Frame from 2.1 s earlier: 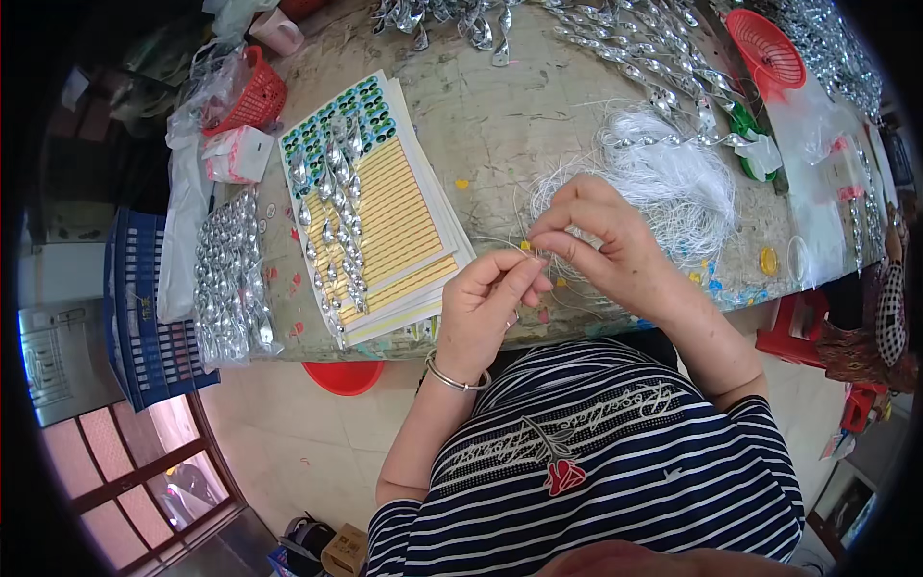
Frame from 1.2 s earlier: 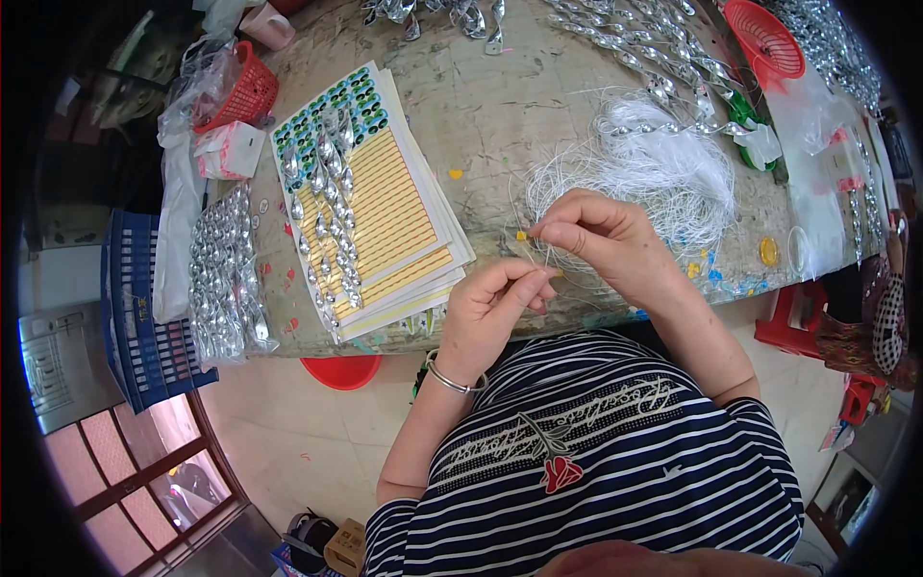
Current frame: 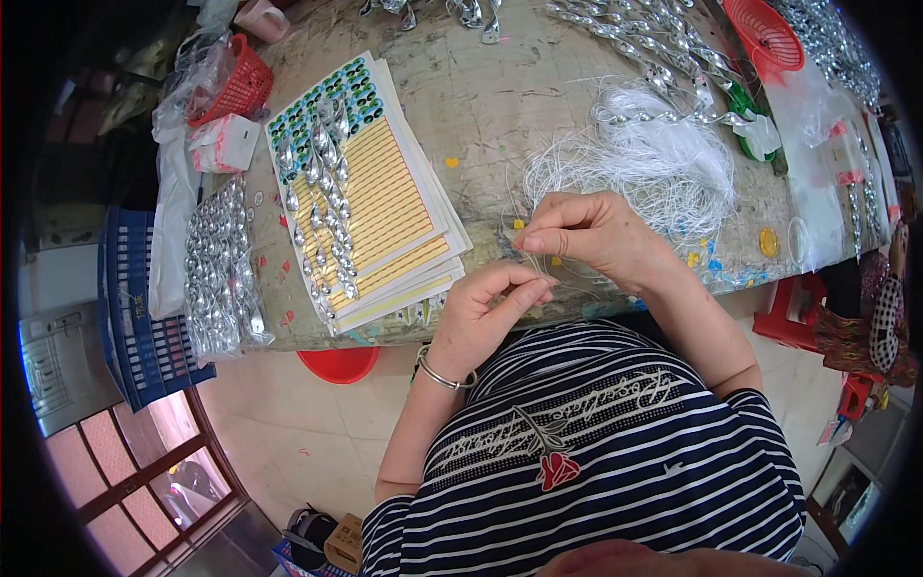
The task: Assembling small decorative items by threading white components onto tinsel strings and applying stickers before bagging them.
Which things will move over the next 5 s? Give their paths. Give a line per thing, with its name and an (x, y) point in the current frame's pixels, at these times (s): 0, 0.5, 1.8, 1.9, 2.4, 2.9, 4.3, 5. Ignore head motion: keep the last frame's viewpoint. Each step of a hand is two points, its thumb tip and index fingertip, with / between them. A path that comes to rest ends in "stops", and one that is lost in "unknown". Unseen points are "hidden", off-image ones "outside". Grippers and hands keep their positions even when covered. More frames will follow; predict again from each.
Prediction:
thin white string: (534, 263) (538, 260) (529, 259) (529, 260) (529, 266) (540, 260) (521, 266) (510, 262)
left hand: (536, 287)/(546, 284) (530, 282)/(540, 272) (519, 271)/(524, 265) (522, 275)/(527, 270) (522, 278)/(527, 276) (511, 277)/(514, 263) (511, 277)/(513, 275) (508, 273)/(508, 270)
right hand: (531, 245)/(521, 240) (531, 248)/(527, 248) (543, 249)/(522, 244) (542, 255)/(523, 245) (538, 262)/(523, 255) (561, 241)/(566, 236) (532, 255)/(536, 252) (531, 261)/(521, 251)

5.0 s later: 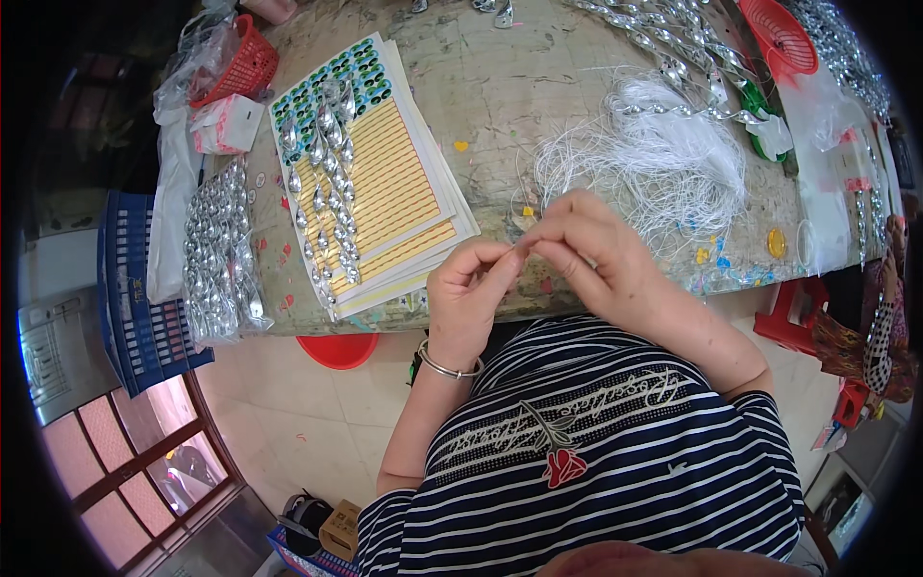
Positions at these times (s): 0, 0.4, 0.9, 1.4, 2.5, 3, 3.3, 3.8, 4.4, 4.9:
thin white string: (521, 250) (524, 243) (527, 241) (526, 242) (527, 240) (523, 242) (521, 254) (518, 272) hidden hidden
left hand: (518, 261)/(518, 258) (521, 259)/(523, 251) (523, 257)/(523, 248) (523, 257)/(523, 251) (517, 252)/(522, 247) (517, 254)/(518, 249) (515, 259)/(518, 252) (509, 277)/(521, 278) (494, 288)/(510, 289) (519, 314)/(532, 300)
right hand: (543, 248)/(534, 238) (547, 255)/(538, 241) (547, 250)/(541, 237) (542, 248)/(541, 239) (532, 237)/(531, 237) (530, 249)/(523, 236) (523, 265)/(507, 242) (530, 271)/(526, 266) (602, 189)/(603, 195) (589, 174)/(589, 185)

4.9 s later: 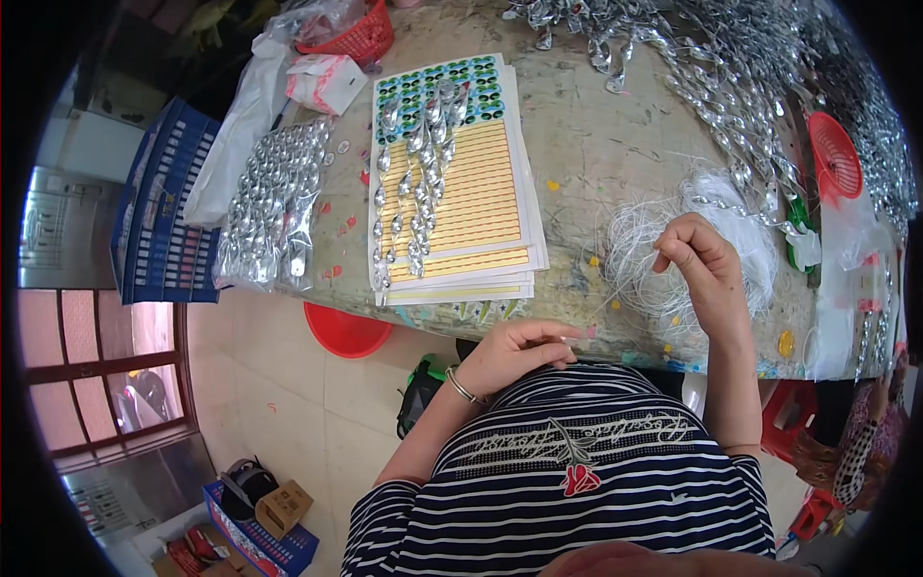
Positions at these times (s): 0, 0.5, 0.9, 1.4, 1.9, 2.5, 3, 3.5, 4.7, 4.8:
silver twisted tinsel strip: (565, 342) (490, 272) (375, 166) (400, 146) (390, 162) stops
silver twisted tinsel strip: hidden hidden hidden (723, 141) (703, 119) (705, 143) (731, 142) (658, 325) (553, 270) (562, 266)
silver twisted tinsel strip: hidden hidden hidden hidden hidden (641, 131) (665, 133) stops
thin white string: hidden hidden hidden hidden hidden hidden hidden hidden (604, 234) (613, 256)
left hand: (565, 349)/(578, 339) (472, 328)/(484, 329) (373, 209)/(370, 202) (399, 224)/(389, 199) (475, 264)/(481, 249) (523, 273)/(535, 262) (549, 281)/(562, 272) (611, 300)/(623, 266) (547, 304)/(546, 270) (554, 297)/(556, 262)
right hand: (666, 244)/(662, 254) (653, 221)/(643, 234) (621, 278)/(616, 284) (741, 201)/(736, 197) (736, 164)/(738, 161) (740, 164)/(735, 165) (774, 176)/(771, 172) (657, 313)/(651, 309) (611, 237)/(611, 243) (628, 239)/(622, 243)

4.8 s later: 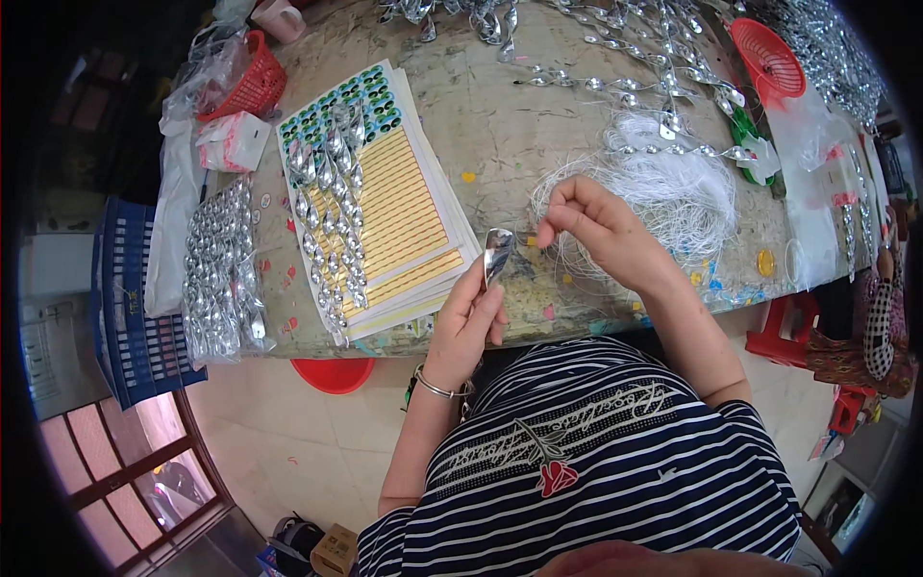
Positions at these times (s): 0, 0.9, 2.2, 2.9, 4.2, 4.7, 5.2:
silver twisted tinsel strip: (495, 258) (511, 249) (527, 267) hidden (489, 323) (522, 317) hidden
thin white string: (542, 234) (537, 241) (535, 250) (529, 277) (565, 259) (553, 265) (554, 264)
left hand: (497, 292)/(492, 254) (507, 279)/(504, 238) (524, 301)/(516, 247) (537, 310)/(544, 278) (496, 293)/(501, 289) (537, 286)/(544, 283) (540, 290)/(548, 286)
right hand: (553, 212)/(549, 217) (553, 249)/(555, 244) (546, 261)/(551, 253) (539, 274)/(541, 273) (628, 236)/(626, 237) (568, 258)/(566, 250) (568, 241)/(559, 243)

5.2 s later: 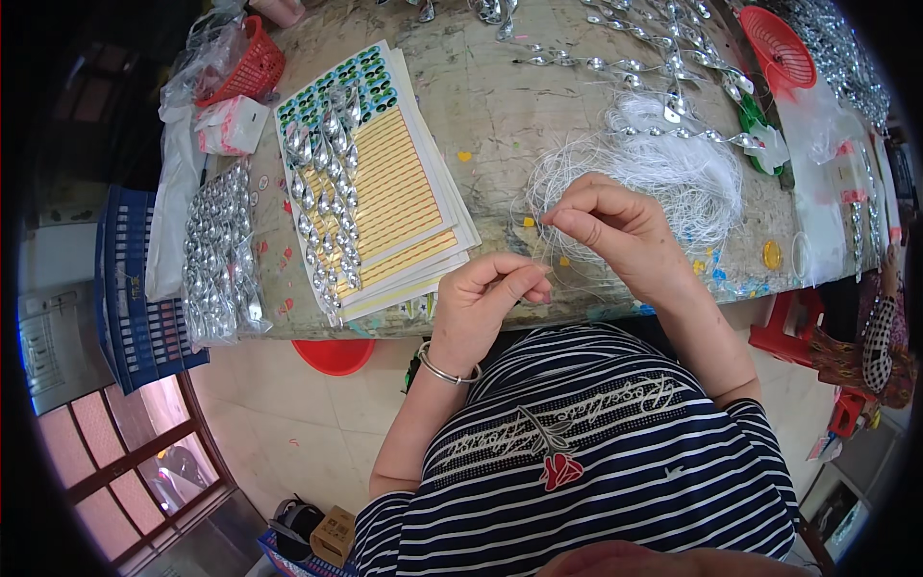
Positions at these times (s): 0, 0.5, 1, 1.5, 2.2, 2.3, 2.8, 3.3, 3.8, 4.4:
silver twisted tinsel strip: hidden hidden hidden hidden hidden hidden hidden hidden (503, 307) (517, 257)
thin white string: (548, 245) (546, 253) (537, 260) (540, 253) (540, 245) (537, 248) (549, 253) (552, 242) (524, 258) (531, 256)
left hand: (533, 272)/(542, 268) (523, 273)/(532, 267) (528, 281)/(536, 276) (529, 282)/(539, 272) (522, 267)/(526, 256) (524, 268)/(527, 258) (534, 274)/(537, 265) (523, 271)/(524, 260) stops
right hand: (562, 222)/(552, 223) (557, 230)/(549, 234) (545, 250)/(536, 245) (547, 236)/(543, 234) (565, 227)/(542, 226) (565, 234)/(543, 232) (564, 248)/(564, 243) (581, 226)/(574, 245) (539, 283)/(532, 269) (548, 258)/(552, 250)

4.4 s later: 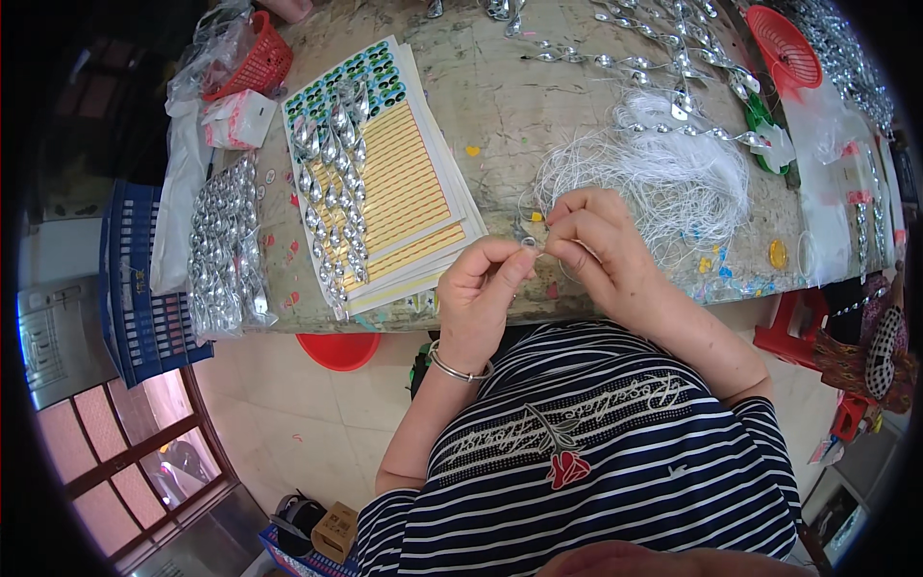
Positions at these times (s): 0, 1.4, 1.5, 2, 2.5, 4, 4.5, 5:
silver twisted tinsel strip: (525, 251) hidden hidden hidden hidden (530, 284) (314, 178) (319, 157)
silver twisted tinsel strip: (604, 59) (604, 59) (604, 59) (604, 59) (604, 59) (604, 59) (610, 59) (612, 13)
left hand: (526, 259)/(528, 256) (527, 260)/(526, 257) (527, 261)/(525, 259) (521, 260)/(523, 256) (530, 266)/(530, 256) (509, 329)/(519, 309) (329, 209)/(324, 198) (339, 189)/(313, 168)
right hand: (556, 252)/(560, 244) (549, 259)/(549, 247) (548, 258)/(548, 246) (546, 257)/(543, 251) (549, 252)/(548, 252) (631, 125)/(621, 143) (641, 82)/(640, 78) (640, 40)/(641, 35)

